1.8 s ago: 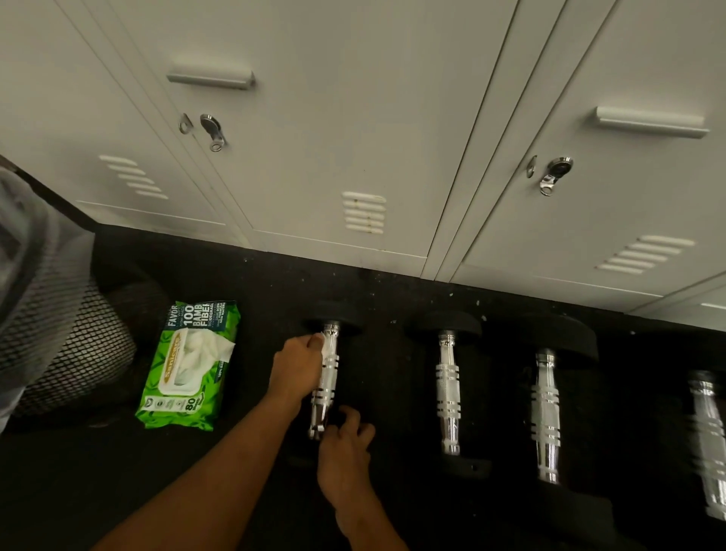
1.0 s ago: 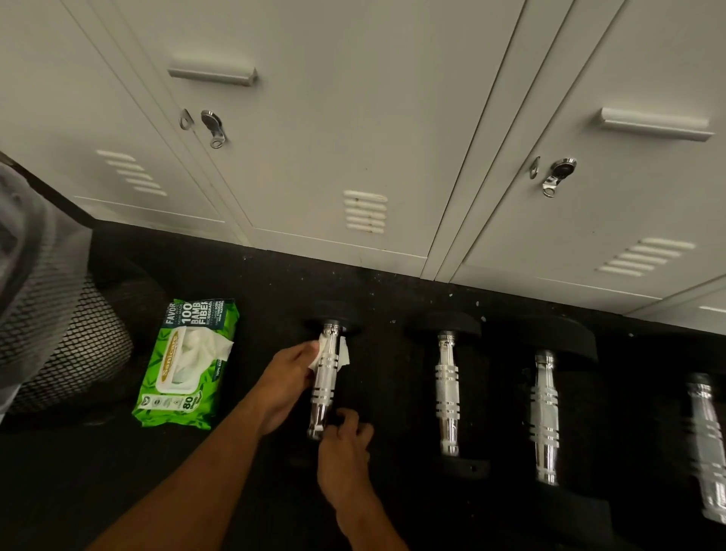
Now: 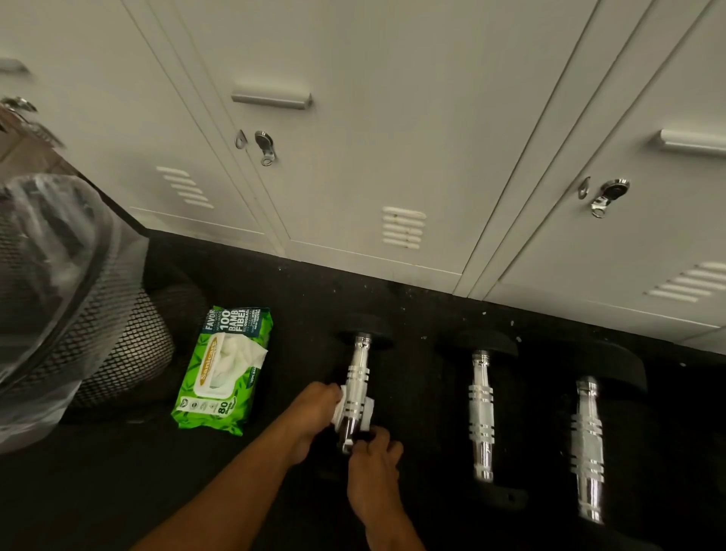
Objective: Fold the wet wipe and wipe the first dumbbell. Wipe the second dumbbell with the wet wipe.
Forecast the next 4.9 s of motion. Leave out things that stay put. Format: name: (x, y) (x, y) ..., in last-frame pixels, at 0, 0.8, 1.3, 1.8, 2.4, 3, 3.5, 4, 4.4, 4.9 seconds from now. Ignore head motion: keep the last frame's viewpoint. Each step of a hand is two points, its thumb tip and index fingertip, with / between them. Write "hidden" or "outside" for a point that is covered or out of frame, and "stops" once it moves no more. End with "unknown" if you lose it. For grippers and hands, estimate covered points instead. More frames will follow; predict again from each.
white wet wipe: (353, 410) (354, 405) (354, 405) (361, 371) (351, 414) (359, 381) (347, 413) (333, 375) (420, 318) (524, 362)
left hand: (338, 394)/(350, 408) (343, 392)/(360, 410) (339, 389)/(351, 401) (351, 361)/(371, 370) (336, 397)/(346, 411) (343, 373)/(365, 382) (341, 401)/(354, 414) (335, 367)/(335, 372) (424, 313)/(417, 297) (525, 359)/(524, 329)
right hand: (361, 437)/(370, 423) (362, 437)/(371, 423) (359, 440)/(367, 425) (360, 441)/(368, 427) (355, 439)/(372, 424) (355, 440)/(377, 422) (356, 440)/(373, 422) (363, 422)/(380, 404) (495, 355)/(502, 323) (530, 422)/(545, 387)

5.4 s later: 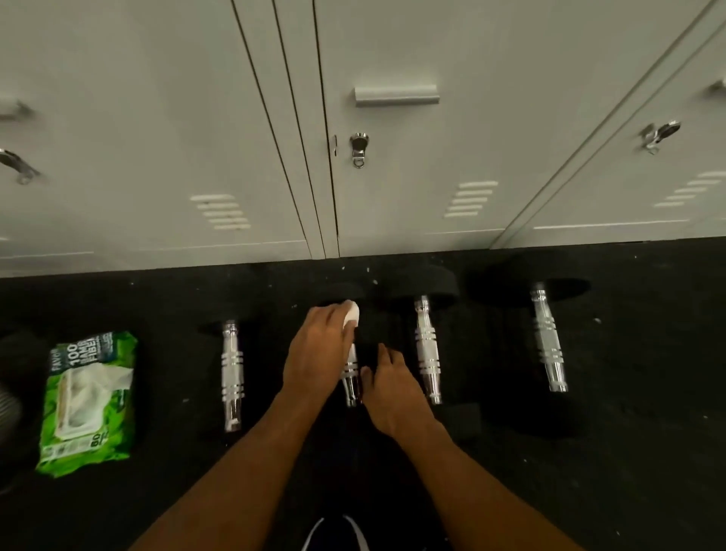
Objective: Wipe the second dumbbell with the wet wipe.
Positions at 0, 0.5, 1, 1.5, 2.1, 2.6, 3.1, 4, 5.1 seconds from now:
white wet wipe: (352, 315) (347, 335) (344, 332) (350, 328) (354, 347) (355, 355) (348, 331) (347, 322) (345, 321)
left hand: (354, 325)/(347, 304) (349, 346)/(338, 318) (340, 333)/(333, 328) (350, 326)/(348, 324) (356, 368)/(360, 351) (354, 376)/(365, 361) (349, 348)/(356, 333) (346, 336)/(354, 317) (348, 336)/(352, 318)
right hand: (364, 367)/(381, 341) (350, 390)/(369, 400) (340, 392)/(363, 402) (347, 439)/(364, 397) (348, 438)/(361, 396) (346, 440)/(358, 402) (331, 401)/(358, 398) (346, 398)/(362, 399) (346, 399)/(362, 408)

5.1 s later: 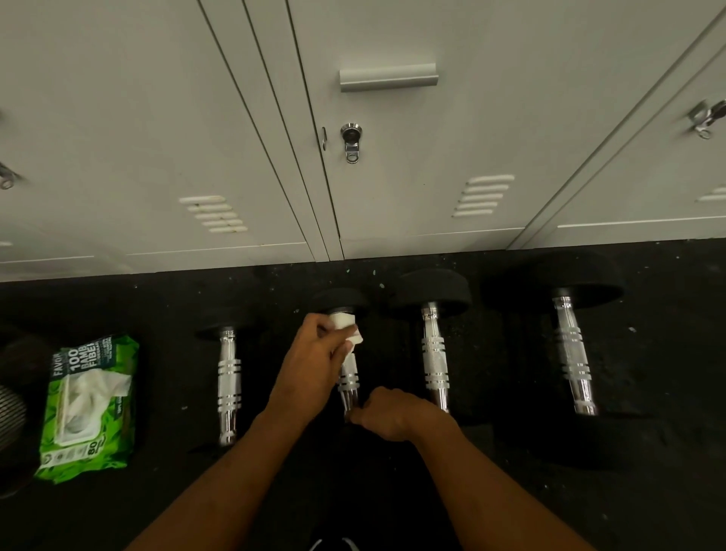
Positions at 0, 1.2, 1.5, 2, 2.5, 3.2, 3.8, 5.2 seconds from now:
white wet wipe: (346, 328) (348, 383) (339, 334) (345, 370) (344, 371) (345, 367) (334, 345) hidden
left hand: (349, 345)/(354, 325) (346, 382)/(347, 378) (339, 326)/(336, 324) (350, 370)/(352, 375) (348, 371)/(347, 370) (353, 368)/(351, 370) (332, 334)/(321, 338) (338, 421)/(358, 409)
right hand: (345, 413)/(363, 423) (350, 409)/(364, 415) (352, 410)/(365, 418) (351, 409)/(360, 419) (352, 410)/(364, 413) stops

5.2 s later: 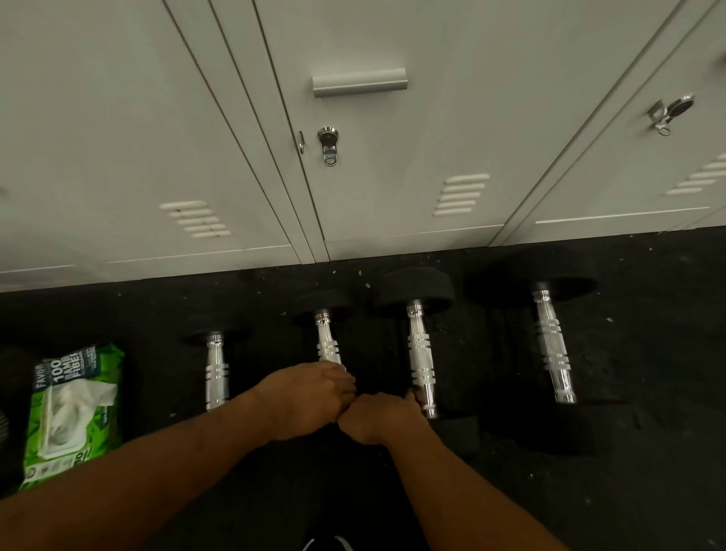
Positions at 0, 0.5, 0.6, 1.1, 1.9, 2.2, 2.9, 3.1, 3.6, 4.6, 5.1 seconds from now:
white wet wipe: hidden (343, 371) (340, 363) (341, 363) (344, 363) (339, 367) (332, 335) (336, 337) (327, 341) (330, 404) (330, 352)
left hand: (327, 420)/(346, 408) (327, 357)/(345, 349) (328, 346)/(348, 335) (319, 437)/(345, 421) (317, 365)/(349, 346) (336, 421)/(352, 414) (304, 384)/(336, 347) (327, 346)/(333, 340) (314, 335)/(331, 334) (325, 403)/(346, 405) (319, 353)/(342, 344)
right hand: (342, 410)/(352, 407) (339, 404)/(361, 409) (341, 404)/(361, 407) (344, 416)/(356, 415) (344, 413)/(360, 417) (352, 416)/(359, 418) (348, 418)/(358, 427) (350, 417)/(358, 423) (351, 416)/(360, 424) (351, 419)/(359, 423) (350, 422)/(355, 413)

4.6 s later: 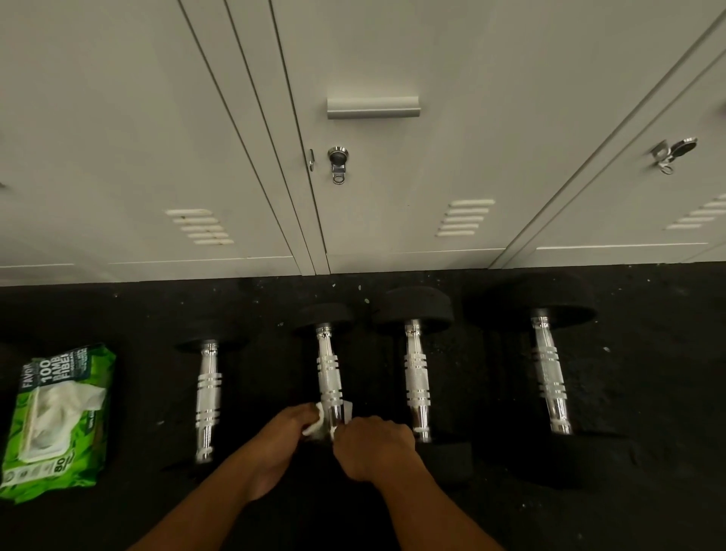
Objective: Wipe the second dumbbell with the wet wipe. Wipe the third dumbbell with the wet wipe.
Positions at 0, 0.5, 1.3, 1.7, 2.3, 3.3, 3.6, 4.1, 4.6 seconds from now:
white wet wipe: (322, 420) (325, 367) (326, 416) (324, 379) (328, 390) (320, 353) (307, 370) (376, 260) (687, 254)
left hand: (318, 420)/(338, 423) (314, 367)/(337, 359) (319, 424)/(343, 420) (313, 381)/(337, 376) (319, 381)/(344, 387) (318, 343)/(331, 347) (310, 367)/(326, 364) (382, 261)/(381, 217) (673, 266)/(695, 214)
right hand: (343, 438)/(351, 442) (342, 441)/(347, 432) (340, 443)/(347, 432) (339, 443)/(346, 435) (340, 443)/(345, 433) (341, 441)/(345, 430) (357, 415)/(356, 404) (557, 288)/(549, 234) outside

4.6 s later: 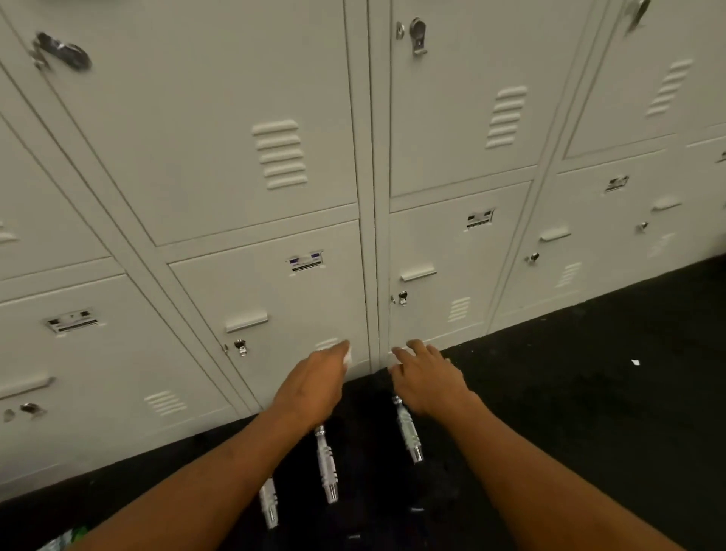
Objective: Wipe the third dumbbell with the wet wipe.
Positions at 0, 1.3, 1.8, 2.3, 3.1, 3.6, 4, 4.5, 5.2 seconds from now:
white wet wipe: (347, 358) (331, 450) (334, 466) (331, 455) (340, 483) (333, 460) (326, 437) (314, 434) (316, 448)
left hand: (339, 364)/(349, 343) (309, 463)/(334, 436) (315, 524)/(345, 491) (310, 483)/(336, 460) (319, 518)/(344, 502) (307, 484)/(335, 460) (321, 455)/(328, 443) (321, 428)/(327, 441) (322, 444)/(330, 455)
right hand: (392, 365)/(395, 348) (335, 493)/(345, 508) (338, 493)/(342, 513) (342, 491)/(344, 513) (343, 486)/(341, 508) (341, 487)/(344, 507) (343, 487)/(345, 508) (346, 490)/(349, 495) (346, 500)/(347, 496)

